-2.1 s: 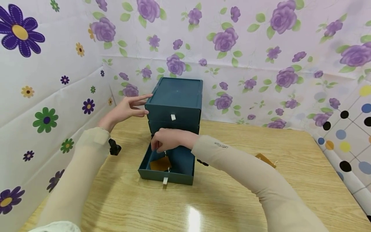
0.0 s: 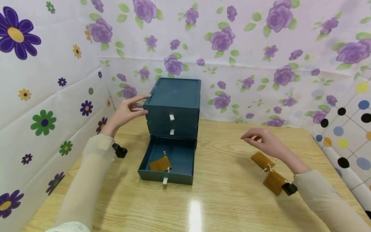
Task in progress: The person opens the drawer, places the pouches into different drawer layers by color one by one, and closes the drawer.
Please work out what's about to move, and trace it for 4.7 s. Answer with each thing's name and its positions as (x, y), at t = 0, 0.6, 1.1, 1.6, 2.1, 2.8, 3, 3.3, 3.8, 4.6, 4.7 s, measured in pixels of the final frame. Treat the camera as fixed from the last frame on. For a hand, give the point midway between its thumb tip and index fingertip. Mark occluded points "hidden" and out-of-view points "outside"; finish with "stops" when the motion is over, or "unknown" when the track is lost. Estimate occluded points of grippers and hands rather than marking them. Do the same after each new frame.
brown drawstring pouch: (262, 160) (262, 160) (262, 160) (262, 160) (260, 160) (261, 162) (261, 162) (261, 162) (261, 163) (255, 155) (253, 152)
right hand: (239, 139) (244, 141) (249, 147) (257, 152) (258, 157) (259, 157) (259, 157) (260, 159) (261, 160) (256, 148) (254, 144)

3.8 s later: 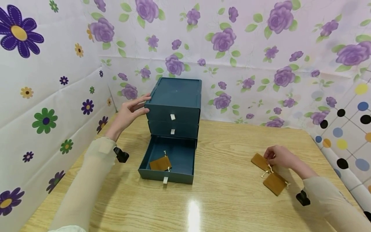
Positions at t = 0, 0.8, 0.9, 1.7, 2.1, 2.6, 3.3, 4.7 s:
brown drawstring pouch: (261, 162) (256, 155) (254, 151) (224, 142) (207, 147) (183, 153) (170, 153) (160, 161)
right hand: (261, 160) (256, 148) (254, 145) (225, 137) (207, 140) (182, 144) (168, 145) (156, 153)

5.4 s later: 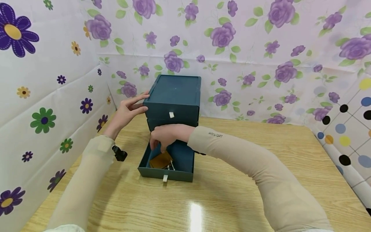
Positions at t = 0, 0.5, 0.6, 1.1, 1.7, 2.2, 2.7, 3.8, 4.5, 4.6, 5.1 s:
right hand: (155, 150) (158, 149) (158, 148) (164, 148) (194, 139) (224, 145) (247, 154) (267, 167) (267, 169) stops

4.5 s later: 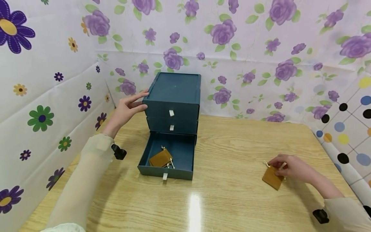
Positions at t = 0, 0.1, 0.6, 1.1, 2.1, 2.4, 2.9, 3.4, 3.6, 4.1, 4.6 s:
brown drawstring pouch: (273, 177) (273, 177) (274, 179) (273, 179) (271, 176) (270, 175) (267, 171) (265, 164) (264, 160) (253, 147) (240, 139)
right hand: (266, 167) (267, 167) (265, 168) (266, 168) (265, 165) (264, 163) (263, 159) (259, 153) (256, 149) (246, 137) (232, 129)

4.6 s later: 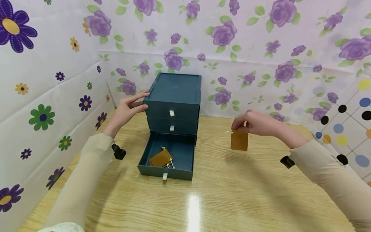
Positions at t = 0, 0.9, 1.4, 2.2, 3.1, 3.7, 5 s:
brown drawstring pouch: (239, 140) (207, 134) (182, 137) (163, 152) (164, 156) stops
right hand: (231, 130) (200, 124) (174, 127) (154, 143) (156, 148) (155, 149) (167, 160)

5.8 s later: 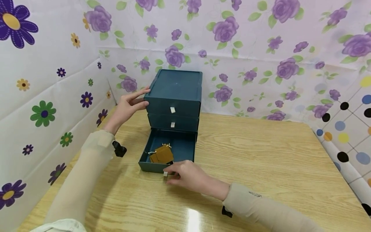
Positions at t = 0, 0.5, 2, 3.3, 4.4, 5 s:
dark teal drawer with white pull tab: (169, 155) (169, 155) (170, 151) (172, 144) stops
right hand: (163, 176) (163, 175) (165, 167) (168, 154) (171, 153) (171, 151)

